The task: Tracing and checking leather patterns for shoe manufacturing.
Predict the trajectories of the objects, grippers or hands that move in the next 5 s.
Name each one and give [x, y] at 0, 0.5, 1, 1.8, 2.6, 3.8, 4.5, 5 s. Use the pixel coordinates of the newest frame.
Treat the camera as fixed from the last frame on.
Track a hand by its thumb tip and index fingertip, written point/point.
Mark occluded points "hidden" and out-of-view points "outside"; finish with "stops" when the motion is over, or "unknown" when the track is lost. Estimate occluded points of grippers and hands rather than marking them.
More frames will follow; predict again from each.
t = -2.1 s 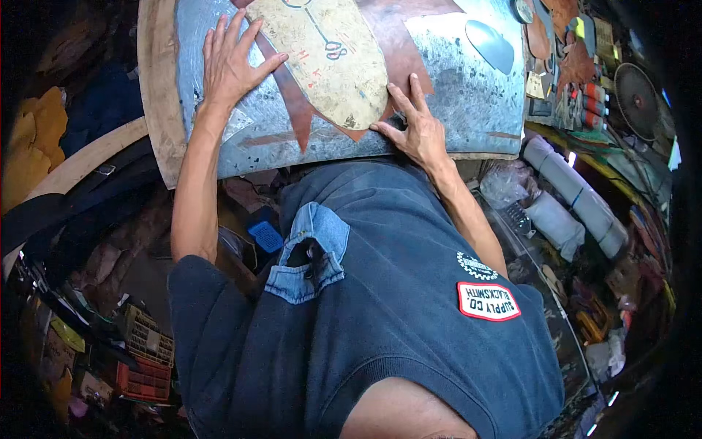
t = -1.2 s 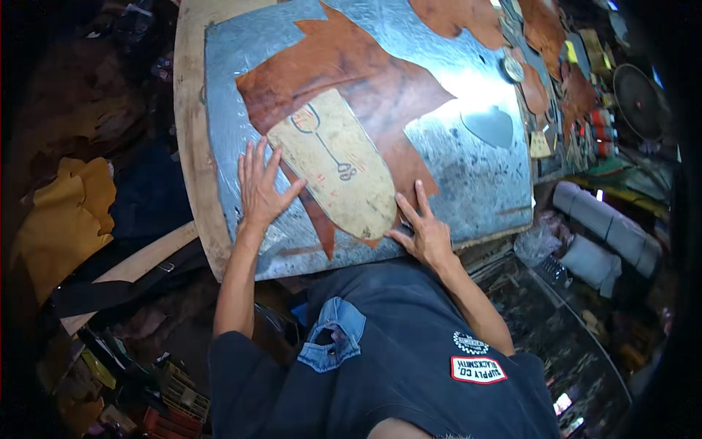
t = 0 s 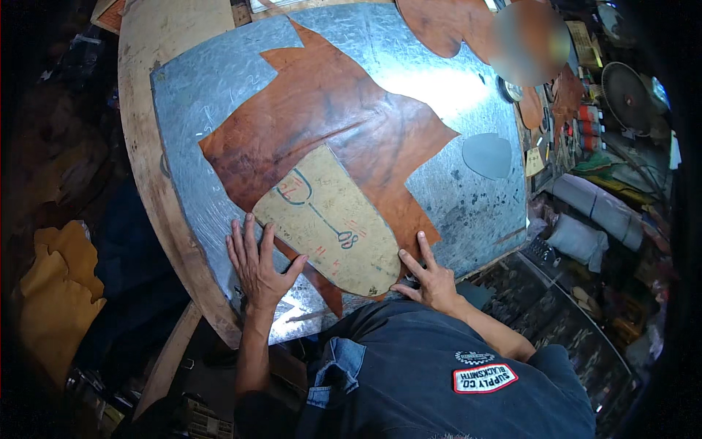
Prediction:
large shoe pattern template, tan on one side and grey on the other: [329, 223] [316, 231] [326, 224] [323, 225] [324, 225] [329, 218] [332, 219] [405, 178]
dark-handled metal hand tool: hidden hidden hidden hidden [481, 79] hidden hidden [461, 264]
rounded brown leather cut-out: [431, 24] [431, 24] [431, 24] [431, 24] outside [417, 46] stops
left hand: [300, 257]/[270, 224] [287, 264]/[258, 233] [291, 256]/[263, 225] [291, 256]/[263, 224] [296, 260]/[265, 229] [294, 241]/[266, 213] [268, 213]/[240, 189] [308, 189]/[278, 162]
right hand: [396, 291]/[401, 252] [391, 289]/[392, 255] [393, 288]/[395, 252] [394, 290]/[394, 255] [428, 55]/[432, 44] [395, 225]/[392, 204] [365, 286]/[374, 244] [467, 229]/[462, 220]

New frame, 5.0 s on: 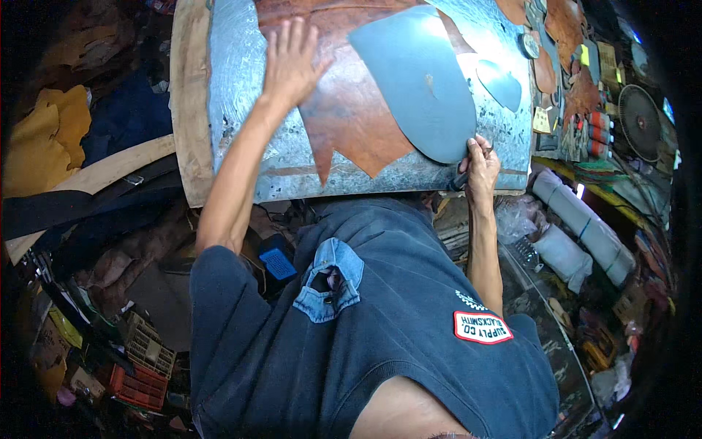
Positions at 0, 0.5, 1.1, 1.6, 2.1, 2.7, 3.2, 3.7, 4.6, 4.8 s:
large shoe pattern template, tan on one side and grey on the other: [419, 82] [445, 85] [446, 89] [448, 93] [445, 90] [440, 85] [473, 160] [475, 165] [468, 169] [465, 171]
large irregular brown leather hide: [346, 88] [346, 88] [357, 85] [364, 84] [362, 88] [359, 67] [346, 54] [345, 52] [347, 48] [348, 46]
dark-handled metal hand tool: [461, 179] [474, 177] [473, 178] [471, 177] [470, 177] [468, 180] [491, 238] stops
left hand: [330, 54]/[312, 23] [391, 193]/[386, 153] [326, 113]/[327, 103] [423, 186]/[429, 175] [323, 123]/[294, 110] [306, 96]/[275, 91] [267, 67]/[256, 57] [269, 69]/[262, 63] [262, 75]/[256, 72] [263, 71]/[252, 64]
right hand: [472, 140]/[468, 134] [481, 144]/[481, 141] [480, 143]/[479, 138] [479, 142]/[476, 134] [476, 143]/[472, 134] [474, 145]/[471, 136] [494, 211]/[491, 204] [489, 212]/[486, 211] stops

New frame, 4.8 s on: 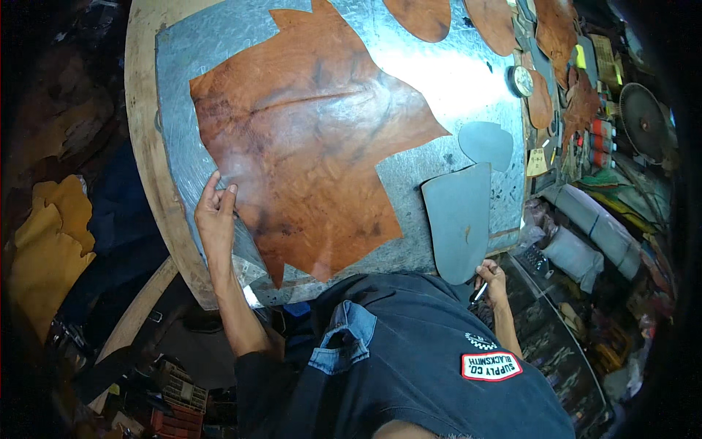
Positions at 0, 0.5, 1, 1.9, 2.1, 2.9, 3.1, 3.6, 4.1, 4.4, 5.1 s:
large shoe pattern template, tan on one side and grey on the other: [458, 222] [462, 222] [461, 221] [467, 216] [466, 213] [467, 205] [466, 208] [479, 203] [464, 251] [455, 268] [326, 195]
large irregular brown leather hide: [313, 137] [311, 137] [309, 137] [311, 144] [307, 149] [309, 157] [310, 159] [298, 123] stops
dark-handled metal hand tool: [480, 291] [482, 291] [482, 291] [482, 287] [482, 285] [482, 281] [482, 283] [513, 285] [533, 295] hidden hidden
left hand: [233, 186]/[222, 174] [235, 188]/[220, 174] [234, 187]/[221, 172] [245, 208]/[234, 193] [256, 234]/[247, 218] [272, 244]/[256, 227] [282, 257]/[266, 238] [279, 249]/[257, 232] [320, 211]/[297, 181] [389, 296]/[380, 252] [323, 259]/[324, 248]
right hand: [479, 267]/[479, 266] [479, 268]/[481, 269] [479, 267]/[481, 267] [480, 264]/[481, 264] [479, 262]/[480, 262] [481, 256]/[480, 253] [481, 259]/[480, 257] [516, 260]/[515, 251] [541, 275]/[540, 269] [536, 268]/[531, 259] [411, 238]/[411, 212]

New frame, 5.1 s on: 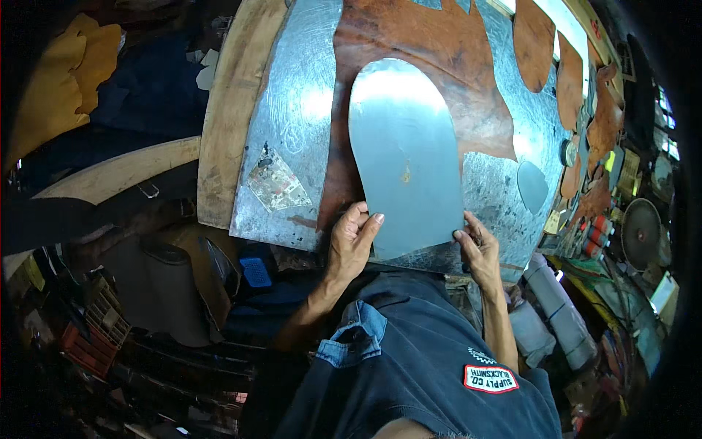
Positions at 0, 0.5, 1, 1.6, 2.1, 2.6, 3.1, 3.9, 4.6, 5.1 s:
large shoe pattern template, tan on one side and grey on the other: [404, 159] [385, 159] [380, 158] [389, 153] [461, 96] [456, 87] [459, 85] [448, 84] [475, 71] [445, 82]
dark-handled metal hand tool: hidden hidden hidden hidden [501, 183] [496, 159] [495, 164] [488, 175] [471, 171] [456, 168]
left hand: [379, 215]/[382, 207] [329, 159]/[319, 126] [331, 170]/[327, 126] [346, 159]/[339, 117] [436, 68]/[441, 37] [424, 52]/[429, 15] [461, 3]/outside [453, 164]/[452, 163] [424, 39]/[405, 9] [418, 14]/[414, 9]
right hand: [457, 233]/[462, 211] [442, 214]/[447, 188] [436, 222]/[439, 194] [453, 213]/[447, 193] [500, 157]/[495, 144] [485, 158]/[494, 135] [483, 161]/[494, 136] [489, 140]/[489, 122] [515, 145]/[516, 129] [414, 161]/[412, 141]

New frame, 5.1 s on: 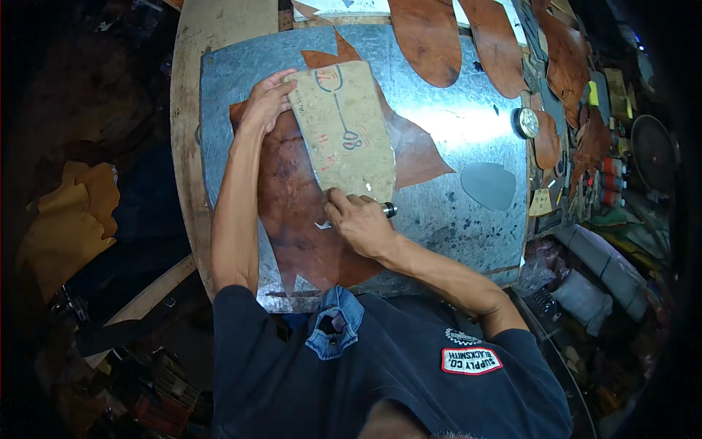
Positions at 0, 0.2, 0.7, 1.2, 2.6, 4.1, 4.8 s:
large shoe pattern template, tan on one side and grey on the other: [346, 134] [336, 128] [336, 133] [245, 137] [185, 187] [220, 151] [220, 151]
large irregular brown leather hide: [307, 176] [307, 176] [307, 176] [354, 172] [332, 182] [358, 146] [349, 186]
small grey pattern template: [488, 185] [488, 185] [488, 185] [488, 185] [488, 185] [480, 200] [480, 253]
dark-handled metal hand tool: [385, 210] [398, 214] [419, 193] [445, 182] [458, 170] hidden [511, 277]
left hand: [297, 81]/[299, 73] [283, 81]/[285, 73] [259, 129]/[253, 117] [183, 189]/[179, 178] [172, 199]/[170, 182] [297, 254]/[277, 236] [287, 247]/[286, 233]
right hand: [341, 222]/[333, 205] [349, 218]/[338, 194] [407, 189]/[420, 162] [437, 180]/[438, 164] [430, 142]/[436, 132] [463, 211]/[488, 177] [502, 242]/[518, 216]

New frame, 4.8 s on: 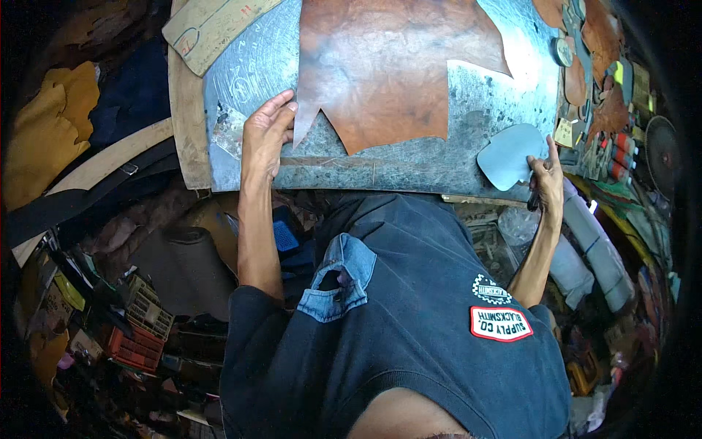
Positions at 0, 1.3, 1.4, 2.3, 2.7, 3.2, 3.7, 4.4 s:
large irregular brown leather hide: [378, 49] [405, 34] [412, 32] [424, 23] stops
small grey pattern template: [511, 156] [510, 152] [513, 150] [429, 87] [429, 89] [432, 97] [461, 135] [496, 129]
dark-handled metal hand tool: [534, 198] [531, 194] [530, 191] [465, 105] [456, 118] [451, 126] [483, 177] [517, 171]
left hand: [293, 104]/[292, 93] [298, 108]/[289, 94] [297, 109]/[287, 95] [306, 103]/[294, 85] [389, 131]/[389, 98] [406, 131]/[402, 97] [429, 149]/[428, 127] [400, 150]/[386, 119]
right hand: [530, 156]/[545, 136] [521, 150]/[529, 131] [521, 147]/[527, 127] [466, 103]/[468, 88] [454, 116]/[459, 98] [445, 126]/[449, 107] [478, 137]/[474, 127] [514, 135]/[510, 129]

